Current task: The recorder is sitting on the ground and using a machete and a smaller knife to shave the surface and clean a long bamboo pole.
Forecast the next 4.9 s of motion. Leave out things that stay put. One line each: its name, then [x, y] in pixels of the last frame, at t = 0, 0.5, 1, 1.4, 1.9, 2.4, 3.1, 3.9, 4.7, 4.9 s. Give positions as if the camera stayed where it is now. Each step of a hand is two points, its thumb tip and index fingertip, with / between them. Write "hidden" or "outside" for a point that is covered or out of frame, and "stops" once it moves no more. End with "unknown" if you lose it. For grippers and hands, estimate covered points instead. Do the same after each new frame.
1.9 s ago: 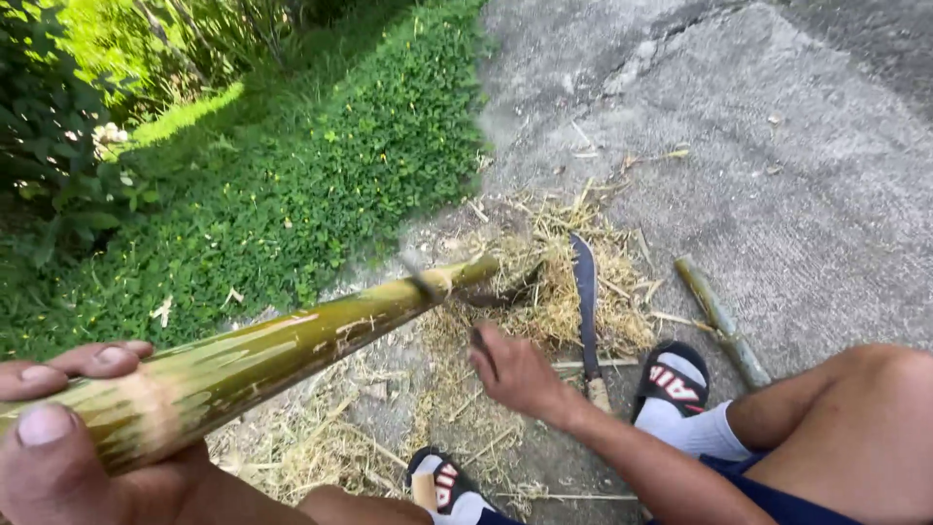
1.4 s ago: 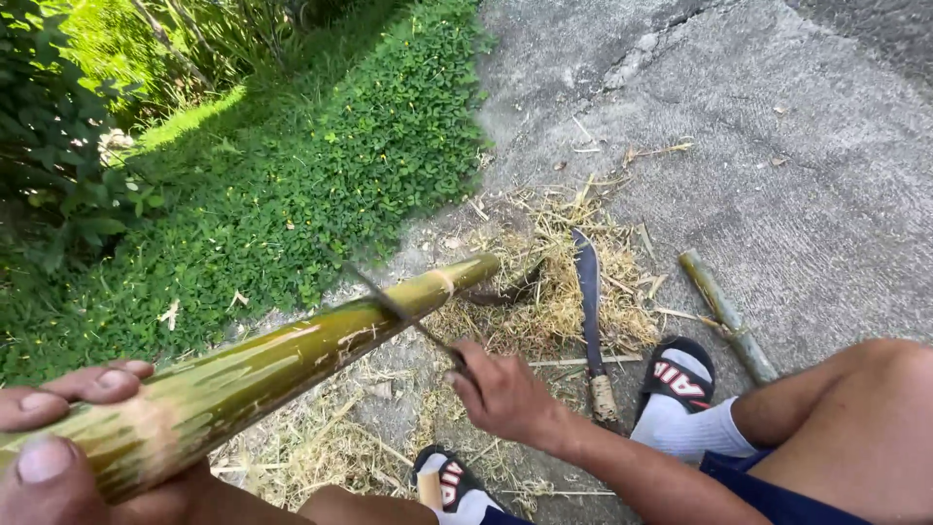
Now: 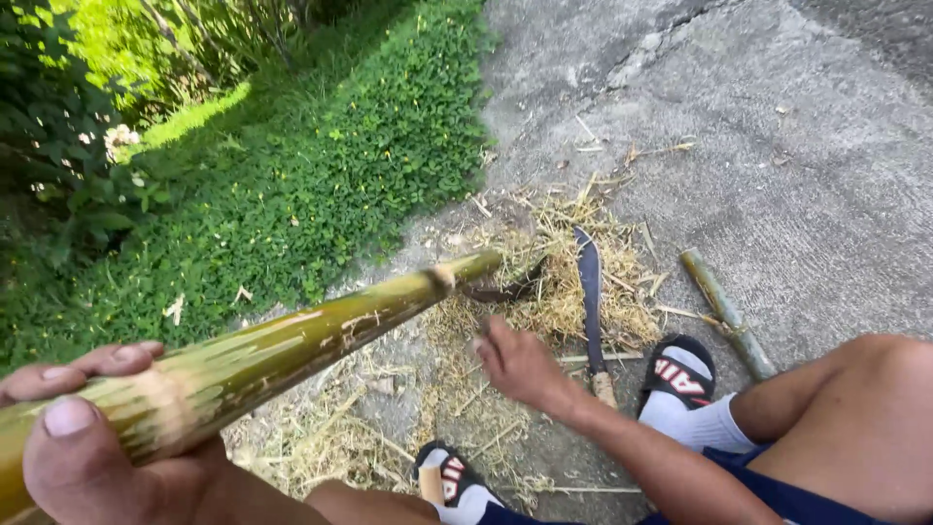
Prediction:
long bamboo pole: [270, 354] [277, 364] [271, 358] [272, 360] [267, 368] [267, 376] [272, 354] hidden [269, 367] [272, 359]
smaller knife with brown handle: [458, 306] [400, 332] [420, 315] [411, 320] [436, 306] [416, 331] [458, 303] [457, 297] [460, 298] [434, 321]
left hand: [80, 425]/[59, 392] [80, 440]/[73, 407] [78, 427]/[76, 403] [86, 429]/[73, 402] [71, 444]/[74, 416] [64, 416]/[64, 386] [74, 432]/[83, 415] unknown
right hand: [480, 346]/[484, 345] [444, 376]/[448, 361] [449, 374]/[456, 368] [456, 364]/[460, 358] [464, 354]/[469, 356] [465, 351]/[470, 351] [475, 341]/[482, 340] [474, 344]/[480, 336] [483, 337]/[490, 336] [478, 344]/[488, 340]

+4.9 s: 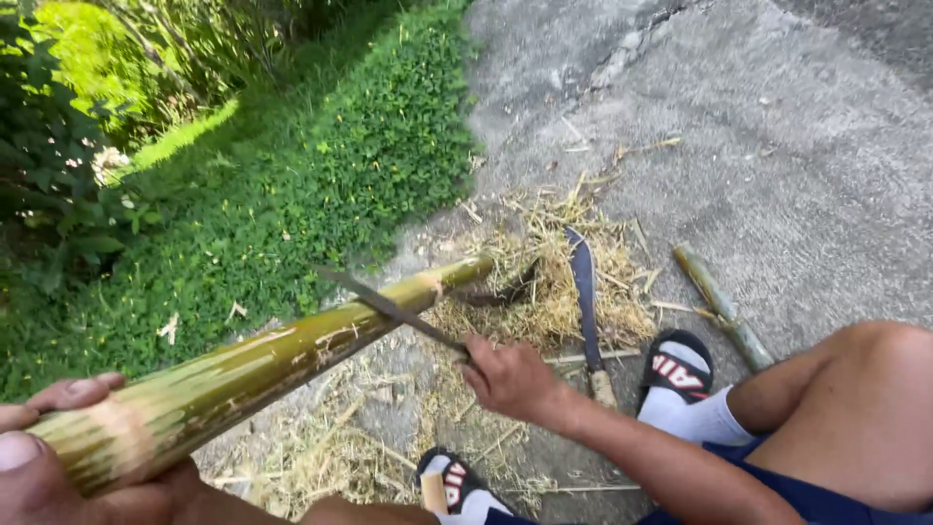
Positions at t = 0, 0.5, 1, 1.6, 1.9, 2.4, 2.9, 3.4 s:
long bamboo pole: [255, 375] [251, 374] [247, 367] [259, 370] [257, 379] [251, 390] [241, 367] [246, 350]
smaller knife with brown handle: [423, 327] [456, 299] [465, 293] [450, 311] [398, 322] [414, 326] [419, 316] [423, 289]
left hand: [28, 459]/[54, 426] [11, 495]/[50, 430] [27, 458]/[41, 433] [58, 438]/[24, 427] [10, 471]/[3, 446] [23, 454]/[22, 453] outside/[38, 431] [8, 441]/[50, 411]
right hand: [468, 349]/[478, 343] [475, 343]/[484, 345] [484, 334]/[493, 335] [474, 351]/[476, 344] [439, 373]/[443, 364] [447, 365]/[452, 360] [451, 350]/[457, 346] [456, 348]/[460, 344]

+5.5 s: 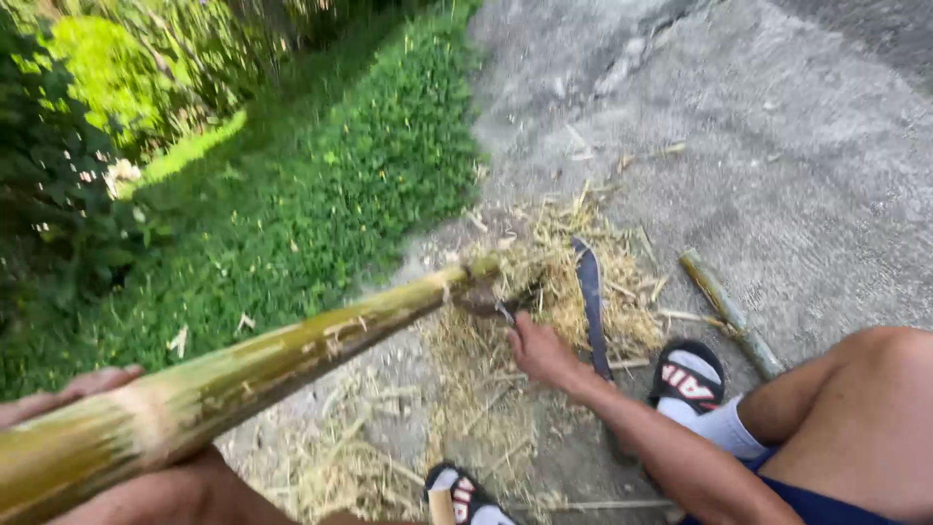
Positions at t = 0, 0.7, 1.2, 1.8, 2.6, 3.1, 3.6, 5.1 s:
long bamboo pole: hidden [266, 362] [267, 333] [279, 333] [274, 316] [275, 318] [276, 321] [292, 372]
smaller knife with brown handle: [496, 300] [503, 298] [508, 291] [436, 293] [479, 272] [601, 279] [614, 298] [614, 298]
dark machete with wrapped handle: [595, 328] [595, 328] [595, 328] [595, 328] [595, 328] [595, 328] [588, 287] [406, 246]
right hand: [500, 326]/[506, 333] [514, 316]/[521, 323] [516, 314]/[517, 317] [464, 338]/[468, 331] [491, 313]/[494, 315] [603, 315]/[613, 308] [582, 370]/[593, 330] [485, 340]/[481, 316]

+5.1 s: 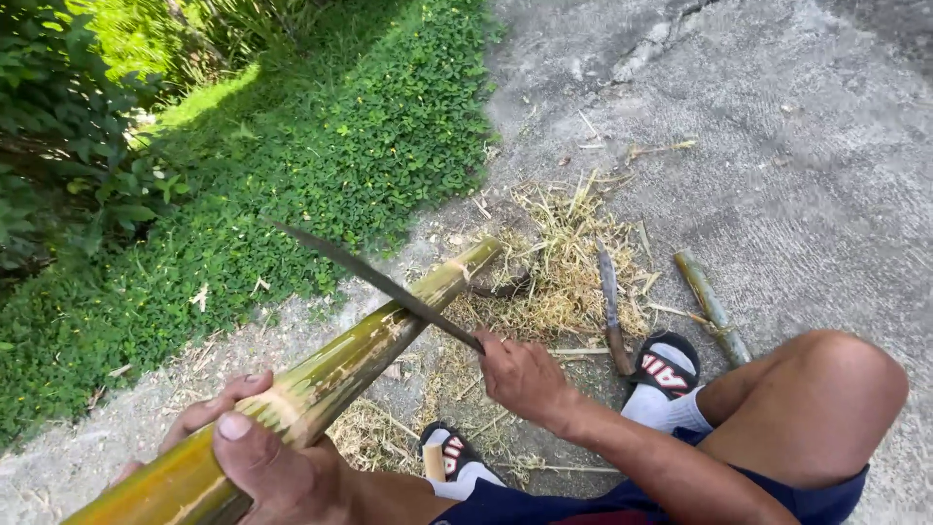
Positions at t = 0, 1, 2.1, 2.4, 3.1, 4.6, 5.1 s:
long bamboo pole: [313, 391] [307, 380] [303, 381] [303, 374] [313, 368] [300, 359] [292, 366]
dark machete with wrapped handle: [415, 306] [474, 295] [489, 301] [475, 304] [463, 298] [470, 305] [487, 294]
left hand: [221, 426]/[141, 468] [216, 403]/[136, 433] [209, 397]/[94, 441] [211, 387]/[92, 432] [226, 377]/[116, 408] [210, 363]/[99, 437] [196, 376]/[100, 466]
right hand: [486, 355]/[484, 332] [506, 335]/[505, 327] [507, 330]/[509, 332] [502, 333]/[501, 328] [503, 328]/[500, 330] [489, 343]/[486, 342] [512, 325]/[509, 321]

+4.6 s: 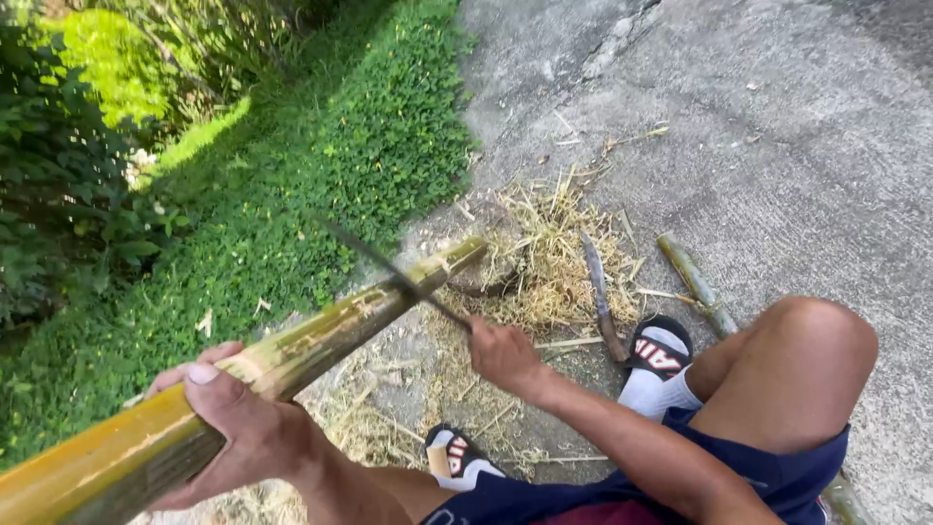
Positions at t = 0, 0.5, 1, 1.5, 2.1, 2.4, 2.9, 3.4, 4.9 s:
long bamboo pole: [277, 365] [271, 372] [277, 359] [278, 356] [264, 343] [263, 363] [275, 373] [267, 376] [277, 391]
dark machete with wrapped handle: [429, 296] [447, 283] [425, 292] [471, 285] [443, 293] [407, 305] [431, 300] [437, 294] [458, 292]
left hand: [189, 374]/[94, 452] [178, 388]/[98, 478] [184, 371]/[80, 442] [199, 357]/[89, 417] [149, 389]/[20, 430] [160, 380]/[52, 419] [159, 408]/[56, 438] [176, 403]/[74, 436] [196, 444]/[116, 457]
right hand: [473, 336]/[471, 334] [494, 316]/[492, 312] [483, 326]/[482, 319] [501, 313]/[502, 318] [481, 327]/[488, 344] [462, 334]/[466, 355] [471, 342]/[477, 360] [471, 328]/[484, 352] [489, 319]/[486, 345]

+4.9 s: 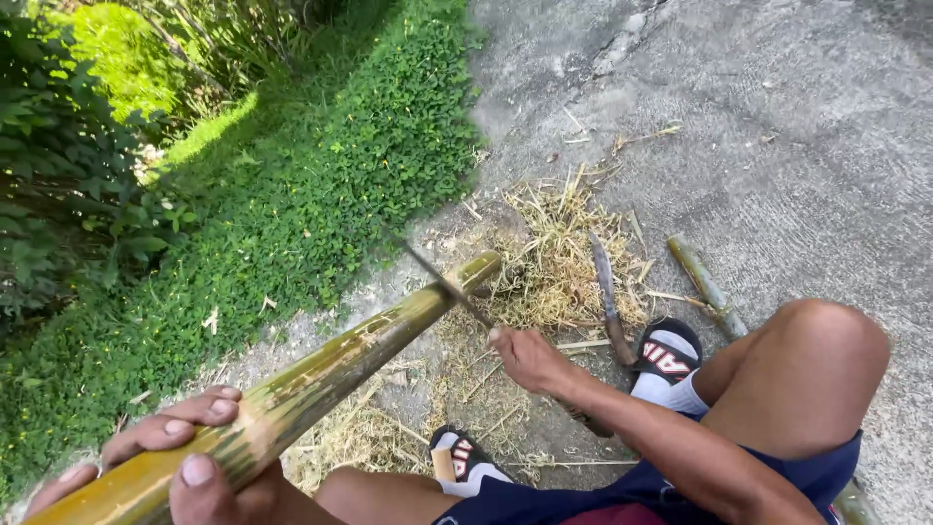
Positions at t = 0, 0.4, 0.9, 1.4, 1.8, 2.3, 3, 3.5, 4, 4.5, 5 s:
long bamboo pole: [280, 408] [275, 408] [277, 395] [275, 398] [277, 399] [278, 386] [272, 393] [269, 387] [274, 389] [272, 390] [282, 389]
dark machete with wrapped handle: [464, 300] [461, 302] [436, 310] [473, 300] [476, 301] [453, 297] [453, 303] [511, 288] [531, 296] [528, 301] [455, 301]
left hand: [197, 464]/[117, 479] [188, 463]/[109, 491] [184, 440]/[82, 469] [183, 442]/[84, 475] [190, 429]/[95, 468] [189, 421]/[85, 449] [175, 413]/[57, 431] [181, 396]/[71, 409] [193, 390]/[83, 405] [188, 393]/[78, 420] [192, 400]/[84, 446]
right hand: [495, 328]/[492, 353] [498, 333]/[493, 350] [487, 331]/[494, 355] [494, 325]/[504, 350] [497, 319]/[508, 344] [491, 323]/[504, 345] [491, 329]/[504, 351] [529, 309]/[531, 335] [546, 311]/[556, 342] [548, 320]/[550, 352] [485, 341]/[492, 363]

